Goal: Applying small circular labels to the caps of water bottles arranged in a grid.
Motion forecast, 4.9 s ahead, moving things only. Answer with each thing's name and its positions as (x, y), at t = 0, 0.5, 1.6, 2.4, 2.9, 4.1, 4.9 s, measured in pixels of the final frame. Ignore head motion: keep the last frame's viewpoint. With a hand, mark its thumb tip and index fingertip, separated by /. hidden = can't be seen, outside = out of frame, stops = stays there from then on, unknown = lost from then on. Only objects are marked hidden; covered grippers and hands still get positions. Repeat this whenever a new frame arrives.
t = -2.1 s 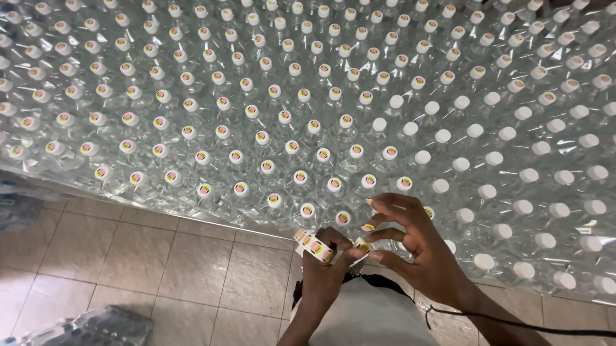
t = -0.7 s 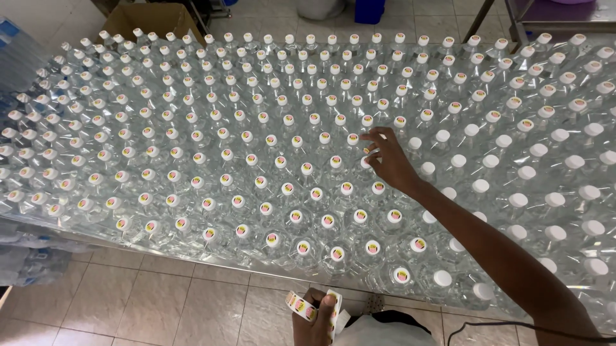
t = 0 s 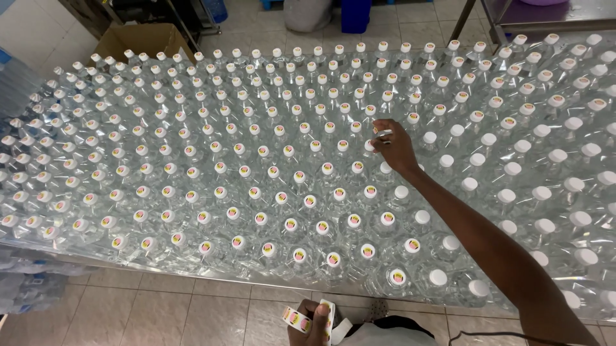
strip of round labels: (299, 320) (301, 321) (313, 315) (317, 315) (321, 311) (340, 314) (443, 342)
left hand: (324, 305)/(322, 321) (325, 304)/(326, 321) (342, 305)/(338, 321) (346, 307)/(340, 323) (352, 305)/(343, 322) (388, 326)/(368, 335) (499, 343)/(480, 343)
right hand: (371, 140)/(375, 124) (369, 140)/(369, 123) (387, 159)/(387, 146) (403, 189)/(407, 192) (405, 186)/(403, 185) (394, 335)/(393, 325) outside/(536, 331)

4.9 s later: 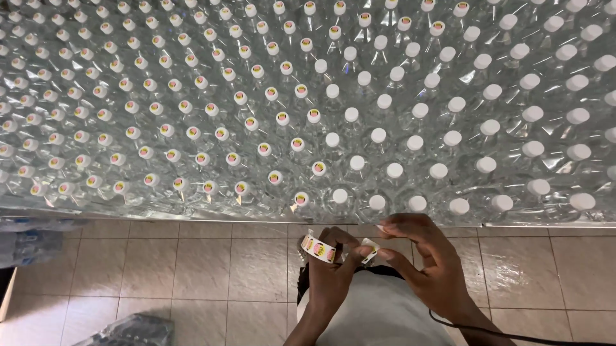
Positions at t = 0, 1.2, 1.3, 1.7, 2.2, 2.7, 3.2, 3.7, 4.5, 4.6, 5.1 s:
strip of round labels: (321, 250) (326, 248) (318, 248) (296, 241) (269, 252) (258, 248) (259, 247) (268, 247) (260, 251) stops
round pink and yellow sticker: hidden hidden hidden (215, 230) (238, 193) (214, 182) (225, 172) stops
round pink and yellow sticker: hidden (376, 238) (370, 234) (355, 220) (343, 185) (339, 180) (359, 162) stops
round pink and yellow sticker: hidden (381, 209) (377, 208) (363, 192) (348, 164) (357, 153) (366, 142) (359, 141) (335, 139) stops
left hand: (369, 246)/(356, 248) (376, 252)/(364, 230) (364, 246)/(362, 240) (342, 241)/(325, 245) (307, 245)/(299, 250) (296, 246)/(286, 253) (295, 242)/(287, 247) (302, 240)/(295, 245) (294, 239)/(289, 247) stops
right hand: (385, 252)/(385, 230) (383, 253)/(379, 225) (375, 249)/(373, 226) (353, 231)/(362, 204) (338, 192)/(337, 177) (339, 192)/(332, 178) (358, 159)/(365, 143) (358, 158)/(357, 142) (338, 137)/(332, 124) (337, 135)/(333, 119) (338, 86)/(342, 91)

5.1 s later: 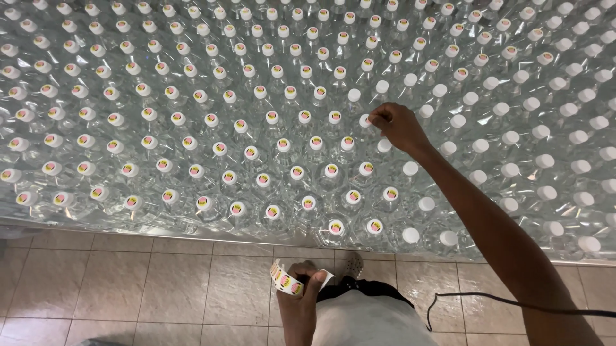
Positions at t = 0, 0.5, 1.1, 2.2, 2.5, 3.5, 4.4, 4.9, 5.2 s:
strip of round labels: (288, 283) (287, 281) (275, 271) (277, 280) (295, 258) outside outside outside (398, 339)
curled white backing paper: hidden hidden (319, 271) (273, 124) stops
left hand: (323, 271)/(317, 277) (324, 270)/(316, 277) (305, 257)/(301, 258) (287, 289)/(299, 302) (277, 277)/(292, 279) outside outside outside (431, 338)/(424, 338)
right hand: (371, 117)/(372, 121) (364, 118)/(366, 121) (326, 264)/(311, 244) (271, 280)/(269, 272) (302, 298)/(296, 286) outside/(452, 340) outside outside (487, 339)/(489, 338)

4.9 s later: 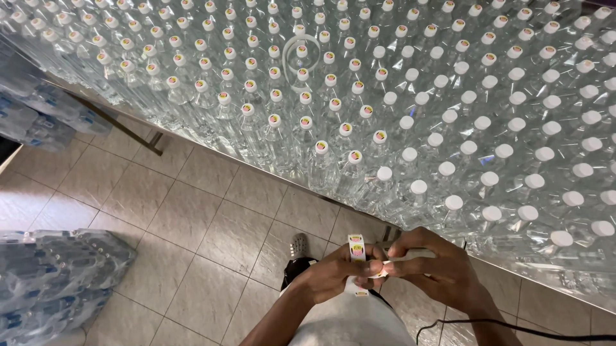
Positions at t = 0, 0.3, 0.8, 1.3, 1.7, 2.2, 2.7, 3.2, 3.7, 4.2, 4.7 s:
strip of round labels: (357, 250) (332, 229) (323, 207) (319, 192) (317, 188) (329, 186) (329, 203) (328, 215) (340, 233) (323, 229) (285, 192)
round pink and yellow sticker: hidden hidden hidden hidden hidden hidden hidden hidden hidden (411, 194) (386, 176)
left hand: (381, 268)/(378, 270) (360, 235)/(354, 237) (359, 214)/(352, 218) (352, 201)/(354, 202) (357, 201)/(340, 204) (361, 201)/(364, 189) (366, 219)/(356, 220) (366, 229)/(362, 206) (382, 248)/(365, 253) (354, 232)/(343, 242) (313, 193)/(305, 205)
right hand: (394, 274)/(388, 272) (405, 241)/(404, 237) (366, 223)/(378, 196) (363, 200)/(374, 176) (370, 199)/(370, 186) (371, 207)/(384, 185) (382, 218)/(390, 197) (378, 230)/(389, 209) (401, 242)/(415, 228) (454, 205)/(472, 168) (388, 166)/(408, 140)

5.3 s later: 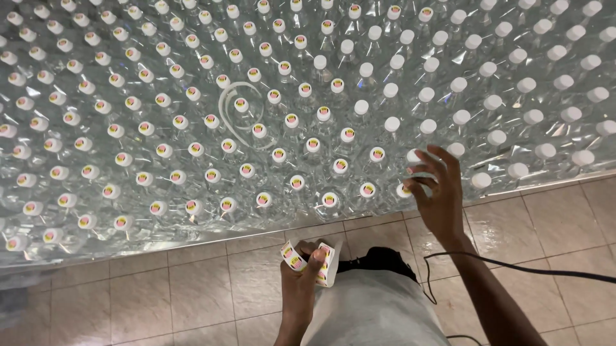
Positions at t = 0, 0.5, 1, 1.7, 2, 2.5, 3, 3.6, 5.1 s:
strip of round labels: (295, 258) (273, 270) (294, 248) (294, 255) (290, 264) (291, 265) (295, 256) (294, 258) (329, 242)
left hand: (323, 249)/(321, 260) (295, 256)/(298, 269) (314, 232)/(317, 250) (307, 235)/(315, 248) (301, 241)/(312, 254) (302, 243)/(312, 257) (310, 236)/(316, 250) (310, 238)/(318, 250) (381, 250)/(376, 241)
right hand: (406, 177)/(416, 154) (367, 100)/(366, 81) (367, 104)/(360, 87) (328, 55)/(326, 37) (322, 53)/(321, 35) (320, 58)/(310, 35) (351, 39)/(351, 42) (345, 42)/(347, 20) (384, 252)/(381, 236)

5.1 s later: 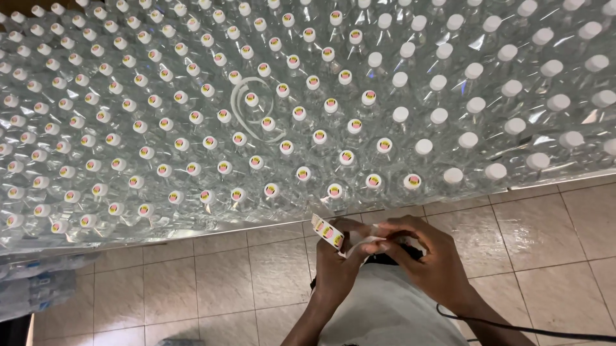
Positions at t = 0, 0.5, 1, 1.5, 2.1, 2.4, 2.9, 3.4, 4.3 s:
strip of round labels: (328, 232) (399, 230) (474, 235) (486, 247) (460, 243) (437, 234) (401, 240) (394, 239) (371, 241)
round pink and yellow sticker: hidden hidden hidden hidden (524, 219) (509, 216) (462, 163) (463, 151) (427, 146)
round pink and yellow sticker: hidden hidden (531, 203) (559, 209) (537, 186) (521, 182) (469, 138) (454, 134) (429, 126)
left hand: (379, 241)/(376, 232) (446, 229)/(435, 230) (538, 235)/(506, 211) (529, 237)/(510, 242) (504, 233)/(499, 224) (484, 229)/(470, 234) (445, 230)/(436, 241) (438, 229)/(428, 240) (411, 231)/(405, 243)
right hand: (382, 244)/(380, 227) (465, 234)/(469, 207) (537, 233)/(538, 197) (561, 237)/(577, 210) (526, 234)/(546, 200) (513, 229)/(529, 199) (462, 171)/(467, 144) (463, 168)/(464, 148) (429, 144)/(428, 127)

